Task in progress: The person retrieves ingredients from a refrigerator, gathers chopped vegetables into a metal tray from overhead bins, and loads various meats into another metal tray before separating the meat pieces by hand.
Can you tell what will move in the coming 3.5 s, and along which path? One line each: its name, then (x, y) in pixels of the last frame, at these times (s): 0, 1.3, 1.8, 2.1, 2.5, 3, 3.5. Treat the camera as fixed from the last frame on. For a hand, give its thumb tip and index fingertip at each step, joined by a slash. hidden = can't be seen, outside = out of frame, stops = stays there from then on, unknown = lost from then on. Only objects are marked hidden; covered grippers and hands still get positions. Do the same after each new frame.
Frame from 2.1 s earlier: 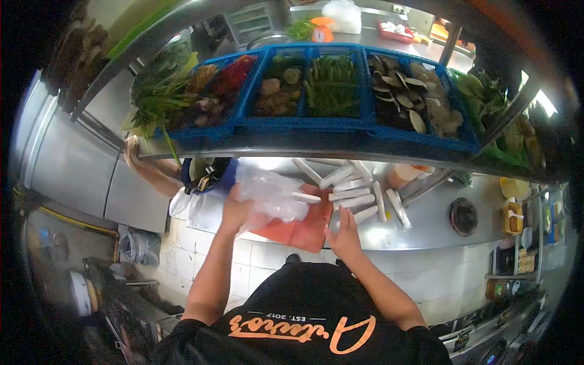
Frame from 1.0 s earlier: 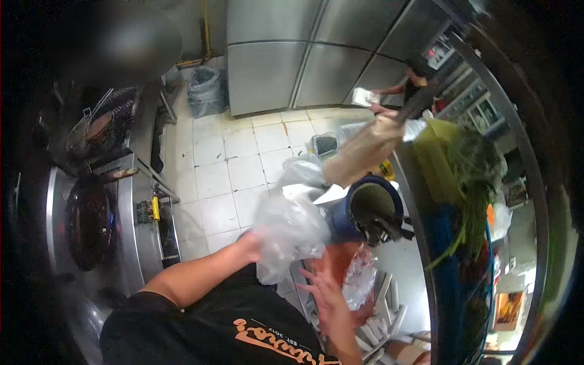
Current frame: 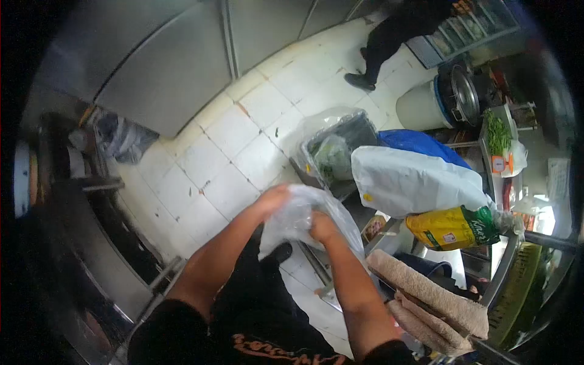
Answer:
white plastic trash bag: (308, 222) (325, 223) (325, 223) (325, 223) (325, 223) (325, 223) hidden
left hand: (289, 193)/(292, 192) outside outside (212, 49)/(207, 51) (253, 57)/(260, 51) (315, 313)/(322, 308) outside
right hand: (304, 221)/(311, 207) (297, 72)/(304, 68) (279, 12)/(279, 14) (288, 45)/(290, 46) (338, 95)/(346, 93) (297, 291)/(308, 282) outside

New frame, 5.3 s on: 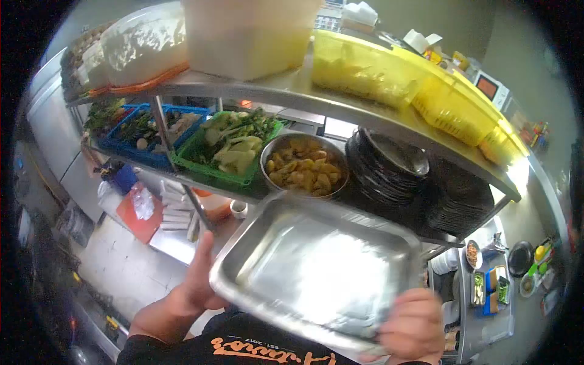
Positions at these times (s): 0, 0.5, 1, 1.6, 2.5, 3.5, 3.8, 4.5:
rectangular steel tray: (318, 272) (239, 261) (221, 246) (205, 240) (214, 240) (208, 242) (206, 240) (198, 241)
handful of yellow squash chunks: hidden (318, 177) (285, 213) (221, 249) stops
spring onion stalks: hidden hidden hidden hidden hidden (235, 124) (226, 110) (168, 228)
left hand: (203, 232)/(255, 242) (189, 275)/(202, 257) (168, 248)/(189, 233) (157, 243)/(176, 224) (164, 256)/(177, 232) (160, 256)/(173, 233) (158, 255)/(172, 234) (155, 255)/(168, 233)
right hand: (362, 339)/(382, 333) (295, 180)/(291, 168) (217, 198)/(223, 191) (200, 227)/(208, 219) (241, 129)/(239, 123) (236, 133)/(241, 130) (227, 110)/(235, 103) (183, 218)/(186, 213)

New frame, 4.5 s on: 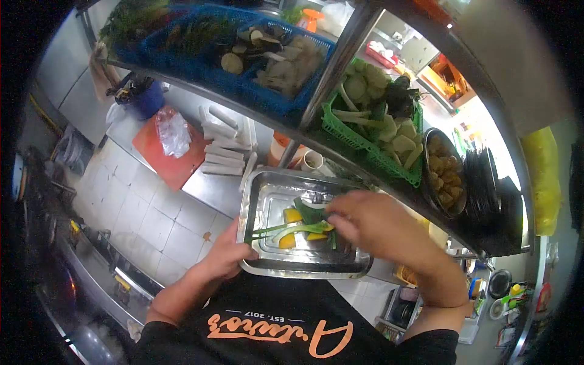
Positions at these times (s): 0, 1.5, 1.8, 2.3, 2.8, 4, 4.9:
rectangular steel tray: (306, 224) (309, 211) (309, 211) (309, 211) (306, 213) (299, 225) (174, 143)
spring onion stalks: (299, 228) (302, 216) (304, 208) (300, 213) (295, 212) (184, 142) (184, 142)
leafy green sprigs: hidden hidden hidden hidden hidden (331, 204) (198, 177)
left hand: (255, 256)/(262, 214) (307, 225)/(303, 227) (309, 229)/(306, 227) (308, 216)/(302, 217) (287, 222)/(278, 210) (248, 243)/(252, 224) (127, 151)/(138, 139)
right hand: (337, 221)/(336, 211) (314, 227)/(313, 229) (318, 208)/(314, 210) (311, 218)/(312, 219) (327, 227)/(330, 216) (385, 214)/(386, 184) (197, 30)/(201, 27)

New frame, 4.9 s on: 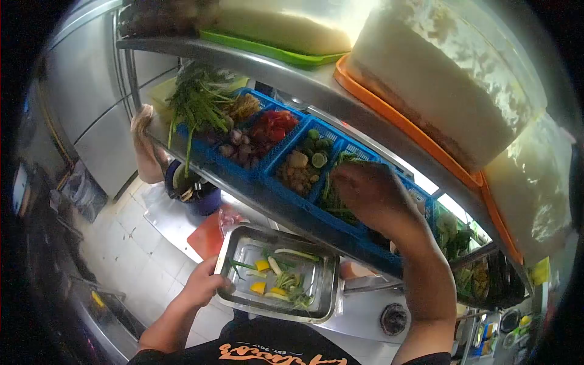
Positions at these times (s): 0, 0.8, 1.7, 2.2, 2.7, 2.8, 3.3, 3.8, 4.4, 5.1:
rectangular steel tray: (278, 272) (263, 266) (237, 246) (232, 240) (232, 239) (233, 239) (234, 247) (238, 245) stops
handful of tomato wedges: (274, 126) (277, 126) (230, 244) stops
handful of red onion pieces: (237, 144) (237, 144) (254, 166) (267, 158) (219, 253) stops
left hand: (228, 282)/(233, 266) (218, 274)/(224, 258) (191, 232)/(206, 222) (187, 229)/(203, 215) (187, 229)/(203, 217) (187, 229)/(203, 216) (187, 229)/(203, 217) (188, 231)/(204, 220) (194, 233)/(209, 223) (194, 235)/(208, 223)
right hand: (345, 187)/(342, 177) (277, 132)/(275, 128) (239, 164)/(249, 151) (232, 161)/(249, 156) (257, 163)/(257, 157) (263, 163)/(262, 158) (248, 174)/(253, 170) (318, 169)/(317, 154) (296, 181)/(300, 173) (293, 178)/(298, 177)

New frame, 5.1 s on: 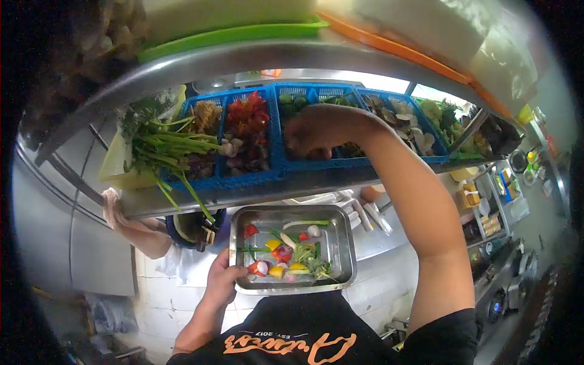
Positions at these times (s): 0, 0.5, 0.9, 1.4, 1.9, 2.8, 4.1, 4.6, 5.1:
small shiny plastic packet: hidden (166, 234) (166, 234) (166, 234) (166, 234) (166, 234) (157, 243) (177, 241) (319, 233)
rectangular steel tray: (292, 249) (292, 243) (306, 244) (345, 244) (439, 197) stops
handful of ginger slices: (297, 144) (287, 237) (278, 248) (278, 248) hidden hidden hidden hidden hidden
left hand: (244, 271)/(245, 251) (241, 272)/(244, 250) (248, 268)/(252, 252) (305, 249)/(306, 239) (341, 244)/(338, 234) (210, 328)/(209, 325) (155, 254)/(151, 245) (175, 257)/(173, 254) (305, 254)/(308, 252)
right hand: (297, 154)/(297, 151) (294, 237)/(289, 229) (296, 241)/(297, 235) (368, 282)/(362, 285) (378, 255)/(377, 261) (75, 198)/(71, 182) (162, 238)/(162, 228) (191, 285)/(187, 267) (347, 291)/(347, 280)

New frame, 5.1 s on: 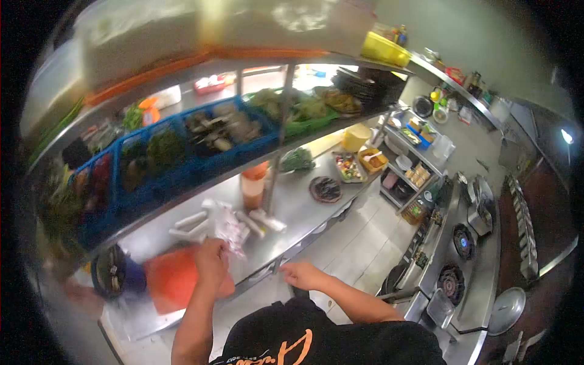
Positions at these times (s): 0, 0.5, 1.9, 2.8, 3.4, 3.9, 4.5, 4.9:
small shiny plastic packet: (230, 229) (308, 187) (298, 229) hidden hidden hidden hidden hidden
rectangular steel tray: hidden hidden (215, 356) (219, 350) (214, 335) (213, 330) (211, 326) (209, 324)
yellow tub of raw meat: hidden hidden hidden (195, 257) (211, 279) stops
blue tub of seafood: hidden hidden hidden (200, 298) (200, 298) (200, 298) (214, 271) (215, 266)
handful of raw meat pieces: hidden hidden hidden (194, 261) (194, 261) (205, 283) (207, 321) (207, 321)
left hand: (223, 251)/(225, 248) (314, 208)/(310, 201) outside (233, 357)/(228, 360) (226, 344)/(219, 346) (222, 339)/(216, 341) (222, 337)/(215, 337) (220, 336)/(213, 336)
right hand: (287, 277)/(281, 267) (393, 102)/(394, 102) (274, 307)/(267, 303) (208, 267)/(201, 257) (217, 282)/(215, 278) (199, 282)/(199, 281) (201, 269)/(201, 264) (211, 261)/(210, 255)

